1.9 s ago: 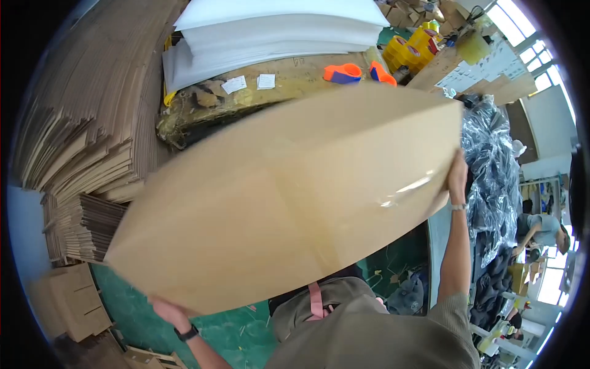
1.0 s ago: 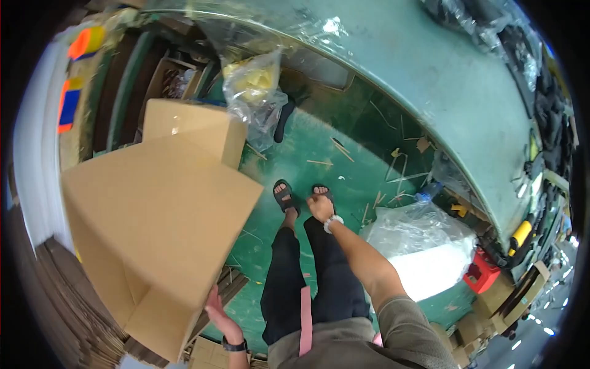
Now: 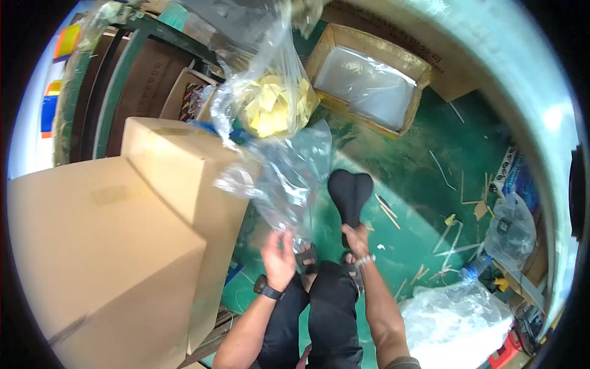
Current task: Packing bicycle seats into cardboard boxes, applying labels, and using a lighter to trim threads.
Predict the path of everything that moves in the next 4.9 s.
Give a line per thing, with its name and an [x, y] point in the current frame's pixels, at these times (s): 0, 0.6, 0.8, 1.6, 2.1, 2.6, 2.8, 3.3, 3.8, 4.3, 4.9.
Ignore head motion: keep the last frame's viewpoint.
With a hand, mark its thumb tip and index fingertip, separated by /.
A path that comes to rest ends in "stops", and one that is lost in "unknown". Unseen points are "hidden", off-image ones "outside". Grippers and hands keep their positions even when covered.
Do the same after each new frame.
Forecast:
black bicycle seat: [350, 198] hidden hidden hidden hidden hidden hidden hidden hidden [474, 32] [437, 19]
clear plastic bag: [281, 184] outside hidden hidden hidden hidden hidden hidden hidden [478, 63] [447, 50]

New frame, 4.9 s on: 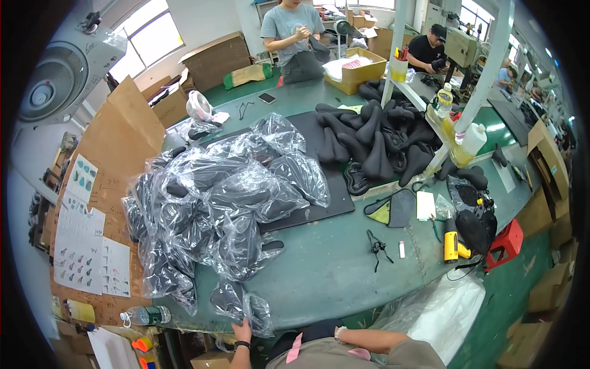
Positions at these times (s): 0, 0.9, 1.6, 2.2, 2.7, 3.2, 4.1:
black bicycle seat: [235, 304] [250, 292] [239, 301] [251, 306] [256, 304] [260, 275] [260, 275]
clear plastic bag: [242, 307] [257, 297] [246, 305] [259, 310] [264, 307] [260, 276] [260, 276]
white and pink lighter: [402, 249] [402, 249] [402, 249] [401, 243] [392, 225] [377, 199] [321, 255]
black bicycle seat: hidden hidden hidden hidden [350, 128] [340, 187] [289, 267]
left hand: [246, 317]/[231, 320] [248, 327]/[246, 327] [245, 311]/[230, 313] [266, 316]/[247, 320] [259, 318]/[247, 322] [278, 288]/[259, 272] [265, 276]/[299, 275]
right hand: [330, 333]/[331, 332] [331, 331]/[330, 330] [360, 328]/[363, 328] [396, 246]/[401, 246] [364, 161]/[359, 170] [363, 197]/[361, 197] [325, 252]/[315, 259]

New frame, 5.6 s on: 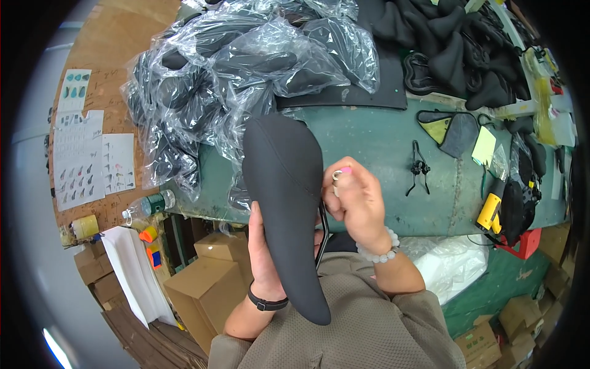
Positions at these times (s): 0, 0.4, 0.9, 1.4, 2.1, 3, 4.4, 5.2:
white and pink lighter: [342, 175] [350, 176] [374, 198] [381, 243] hidden hidden hidden hidden
black bicycle seat: [286, 203] [293, 196] [319, 192] [343, 226] [458, 193] [472, 194] [464, 177] [462, 195]
left hand: [251, 205]/[304, 206] [257, 204]/[307, 201] [290, 202]/[329, 195] [318, 208]/[355, 217] [433, 196]/[442, 203] [462, 191]/[472, 194] [478, 203]/[465, 184] [454, 195]/[478, 188]
right hand: [325, 179]/[327, 188] [335, 182]/[333, 187] [347, 195]/[357, 178] [362, 227]/[386, 212] [402, 266]/[402, 266] [474, 248]/[494, 208] [478, 233]/[478, 201] [507, 228]/[512, 184]

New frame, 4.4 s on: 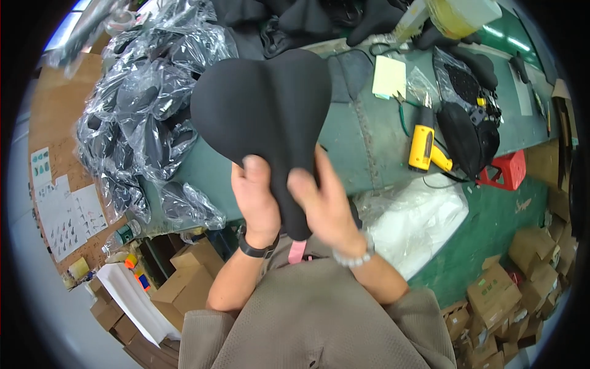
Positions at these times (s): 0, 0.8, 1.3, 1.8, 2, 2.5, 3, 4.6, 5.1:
black bicycle seat: [187, 205] [187, 205] [187, 205] [187, 205] [187, 205] [187, 205] [187, 205] [238, 332] [244, 329]
clear plastic bag: [193, 207] [193, 207] [193, 207] [193, 207] [193, 207] [193, 207] [193, 207] [242, 331] [245, 329]
black bicycle seat: [272, 125] [284, 145] [289, 148] [285, 145] [276, 158] [214, 157] [175, 9] hidden hidden
plastic-wrapped bicycle seat: [157, 146] [157, 146] [157, 146] [157, 146] [157, 146] [157, 146] [157, 146] [172, 279] [235, 322]
left hand: [242, 152]/[263, 133] [224, 155]/[276, 130] [236, 158]/[283, 142] [234, 190]/[271, 154] [227, 192]/[252, 162] [202, 174]/[225, 161] [198, 223]/[197, 223] [243, 333]/[246, 337] [245, 330]/[246, 335]
right hand: [288, 184]/[303, 143] [276, 169]/[319, 99] [351, 99]/[321, 109] [294, 161]/[307, 112] [290, 148]/[288, 133] [229, 212]/[237, 199] [191, 16]/[199, 25] [171, 278]/[169, 272] [225, 318]/[229, 316]

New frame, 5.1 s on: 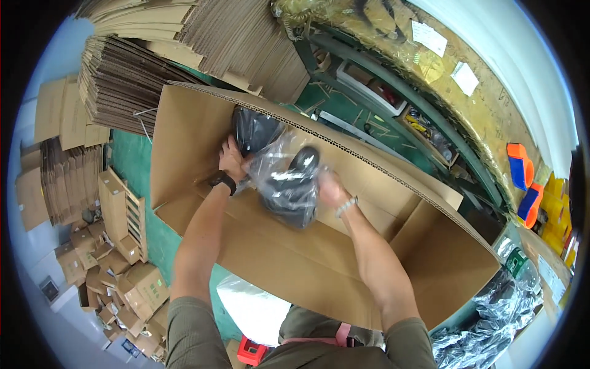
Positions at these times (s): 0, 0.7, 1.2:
long open cardboard box: [313, 212] [400, 253] [422, 268]
black bicycle seat: [254, 132] [266, 127] [417, 285]
clear plastic bag: [254, 141] [263, 127] [414, 288]
plastic-wrapped bicycle seat: [293, 189] [266, 163] [403, 302]
left hand: [255, 152]/[237, 133] [291, 141]/[278, 130] [466, 250]/[475, 232]
right hand: [315, 175]/[310, 171] [441, 304]/[448, 300] [450, 326]/[451, 320]

